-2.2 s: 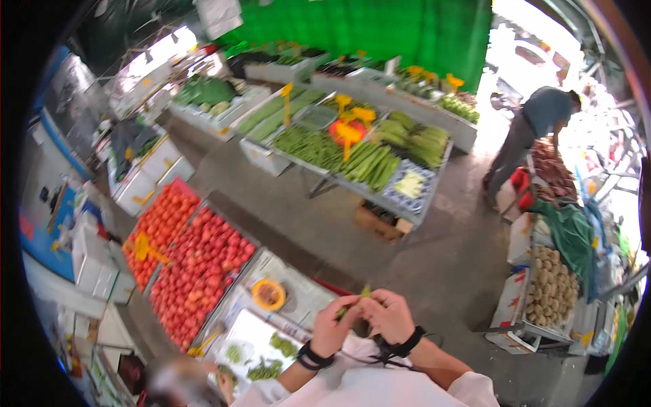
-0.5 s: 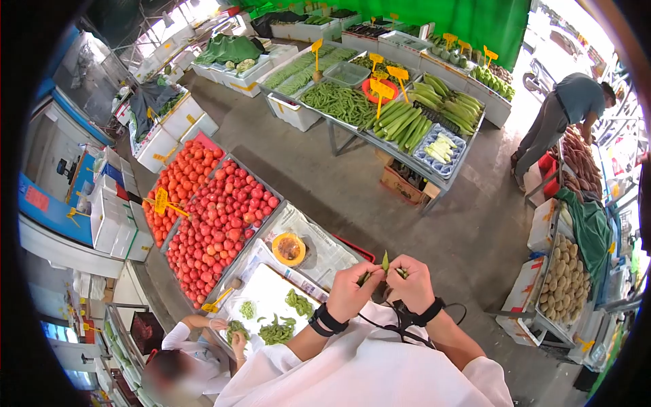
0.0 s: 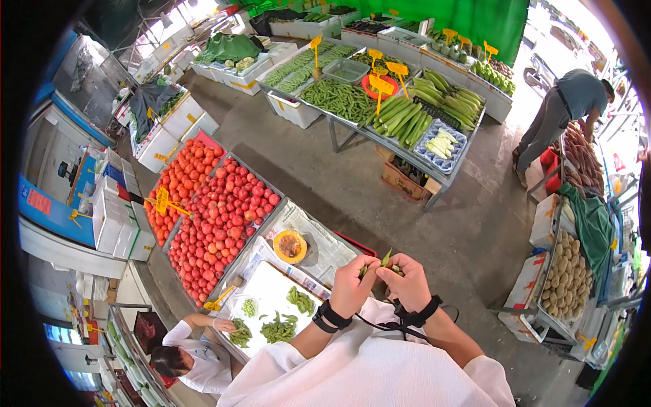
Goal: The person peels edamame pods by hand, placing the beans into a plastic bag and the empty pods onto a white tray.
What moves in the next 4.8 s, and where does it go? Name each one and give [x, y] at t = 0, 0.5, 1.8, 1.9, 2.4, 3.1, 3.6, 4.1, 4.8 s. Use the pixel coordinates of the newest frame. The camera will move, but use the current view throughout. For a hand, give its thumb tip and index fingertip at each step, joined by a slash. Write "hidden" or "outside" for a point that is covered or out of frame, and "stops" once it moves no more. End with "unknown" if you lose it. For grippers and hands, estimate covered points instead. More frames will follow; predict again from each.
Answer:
green edamame pod: [386, 260] [388, 264] [372, 267] [372, 271] hidden hidden hidden hidden hidden
handful of shelled edamame beans: [397, 270] hidden hidden hidden [391, 271] [380, 290] [354, 298] [364, 283] [370, 281]
left hand: [376, 266]/[375, 265] [382, 271]/[381, 262] [372, 268]/[373, 269] [371, 271]/[372, 274] [334, 274]/[340, 280] [289, 302]/[293, 302] [309, 278]/[325, 280] [340, 279]/[354, 274] [346, 281]/[346, 276]
right hand: [382, 269]/[385, 270] [391, 269]/[386, 269] [380, 273]/[378, 263] [378, 278]/[378, 269] [385, 257]/[384, 265] [378, 276]/[377, 289] [346, 285]/[342, 293] [351, 288]/[350, 288] [356, 282]/[353, 280]

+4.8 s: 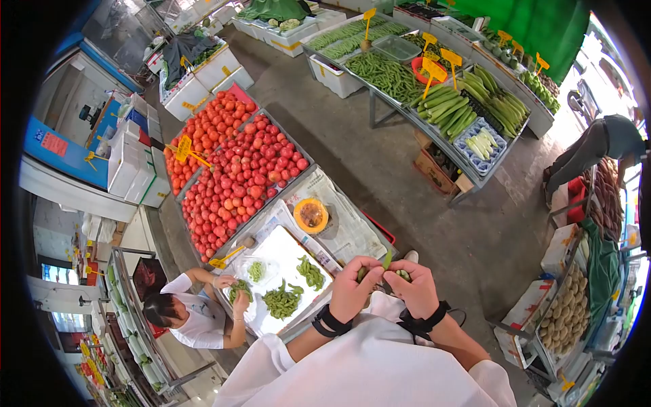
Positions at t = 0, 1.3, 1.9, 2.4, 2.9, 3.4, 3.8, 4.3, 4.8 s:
green edamame pod: [387, 261] [398, 262] [407, 261] [408, 255] [327, 241] hidden hidden hidden hidden
handful of shelled edamame beans: [403, 275] [413, 278] [419, 277] [416, 271] [400, 278] [404, 269] [382, 267] [390, 264] [398, 261]
left hand: [378, 270]/[378, 265] [391, 281]/[389, 269] [397, 276]/[401, 271] [396, 266]/[398, 262] [320, 250]/[322, 249] [290, 271]/[291, 270] [305, 251]/[312, 249] [358, 254]/[369, 253] [373, 255]/[376, 246]
right hand: [388, 274]/[385, 271] [399, 275]/[400, 276] [406, 274]/[409, 276] [402, 265]/[401, 268] [395, 261]/[390, 265] [403, 253]/[399, 263] [379, 250]/[377, 265] [366, 274]/[367, 268] [381, 253]/[380, 251]

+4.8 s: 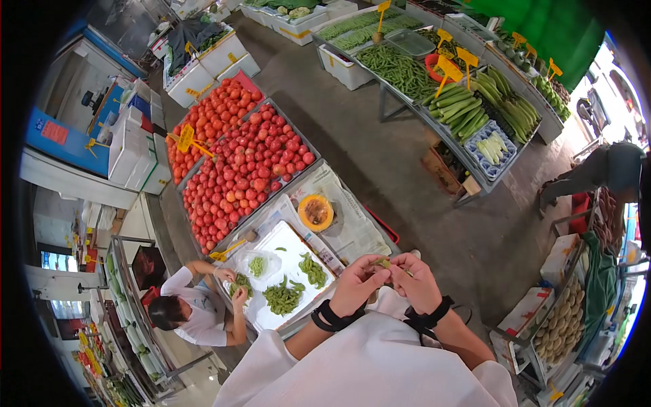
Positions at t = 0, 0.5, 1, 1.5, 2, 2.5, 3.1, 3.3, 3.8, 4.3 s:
green edamame pod: [384, 264] [390, 264] [401, 268] [407, 269] [410, 260] [404, 263] [408, 259] [409, 260] [385, 262] [364, 268]
handful of shelled edamame beans: [410, 278] [419, 276] [423, 275] [426, 275] [427, 270] [420, 270] hidden hidden hidden [385, 275]
left hand: [385, 271]/[388, 261] [390, 272]/[393, 266] [395, 274]/[398, 271] [400, 272]/[403, 270] [406, 273]/[407, 262] [398, 265]/[403, 261] [396, 270]/[398, 262] [392, 270]/[396, 261] [377, 272]/[380, 264] [358, 282]/[359, 274]
right hand: [393, 268]/[391, 266] [403, 272]/[400, 270] [408, 275]/[405, 275] [411, 272]/[410, 275] [413, 266]/[413, 268] [409, 268]/[409, 271] [402, 268]/[400, 268] [399, 271]/[397, 267] [401, 273]/[397, 273] [370, 274]/[371, 274]

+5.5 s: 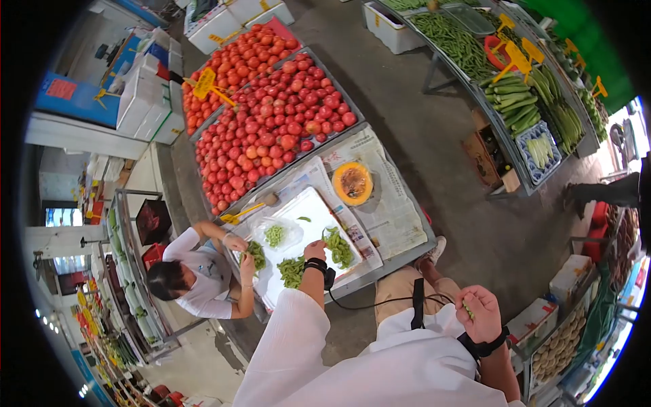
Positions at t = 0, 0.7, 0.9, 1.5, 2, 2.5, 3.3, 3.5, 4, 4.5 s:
green edamame pod: hidden hidden hidden hidden [364, 280] [424, 291] [435, 300] [439, 303] [451, 306] [492, 297]
handful of shelled edamame beans: [468, 309] [429, 290] [421, 289] [444, 298] [425, 292] [444, 293] [454, 293] [457, 293] [467, 296] [498, 295]
left hand: [322, 239]/[323, 241] [406, 300]/[408, 294] [392, 294]/[395, 291] [325, 239]/[326, 239] [341, 245]/[354, 240] [414, 286]/[415, 264] [429, 310]/[426, 301] [433, 310]/[431, 304] [443, 314]/[442, 308] [486, 306]/[487, 294]
right hand: [469, 295]/[465, 301] [412, 292]/[417, 293] [407, 290]/[409, 294] [441, 276]/[432, 287] [408, 295]/[403, 291] [428, 301]/[429, 299] [440, 301]/[435, 298] [446, 299]/[442, 300] [455, 304]/[455, 303] [493, 298]/[494, 299]

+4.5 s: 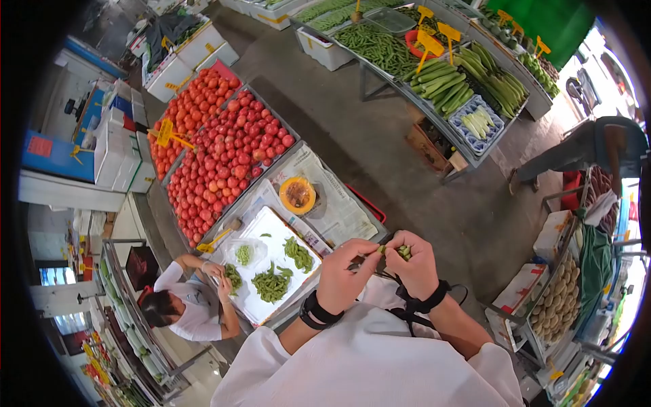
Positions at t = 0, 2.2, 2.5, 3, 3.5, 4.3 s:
handful of shelled edamame beans: [404, 251] [259, 260] [245, 253] stops
left hand: [376, 258]/[376, 248] [277, 281]/[275, 278] [276, 300]/[275, 297] [268, 276]/[264, 271] [281, 273]/[278, 264] [282, 282]/[282, 276]
right hand: [386, 251]/[389, 252] [249, 253]/[247, 255] [239, 243]/[241, 251] [279, 260]/[279, 259] [293, 277]/[293, 276] [290, 282]/[288, 272]

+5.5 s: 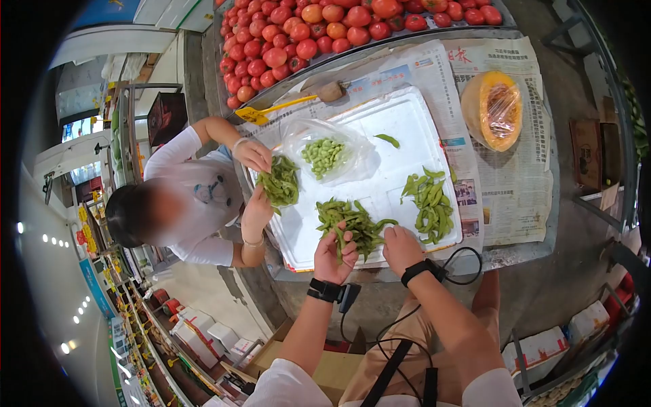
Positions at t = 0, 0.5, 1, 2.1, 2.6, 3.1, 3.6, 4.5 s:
handful of green edamame pods: [339, 242] [367, 258] [364, 269] [460, 346] hidden hidden hidden hidden
left hand: [335, 232]/[342, 225] [373, 254]/[372, 253] [367, 254]/[364, 254] [481, 346]/[483, 335] unknown
right hand: [388, 244]/[389, 239] [391, 264]/[395, 262] [395, 245]/[396, 242] [495, 350]/[502, 342] unknown

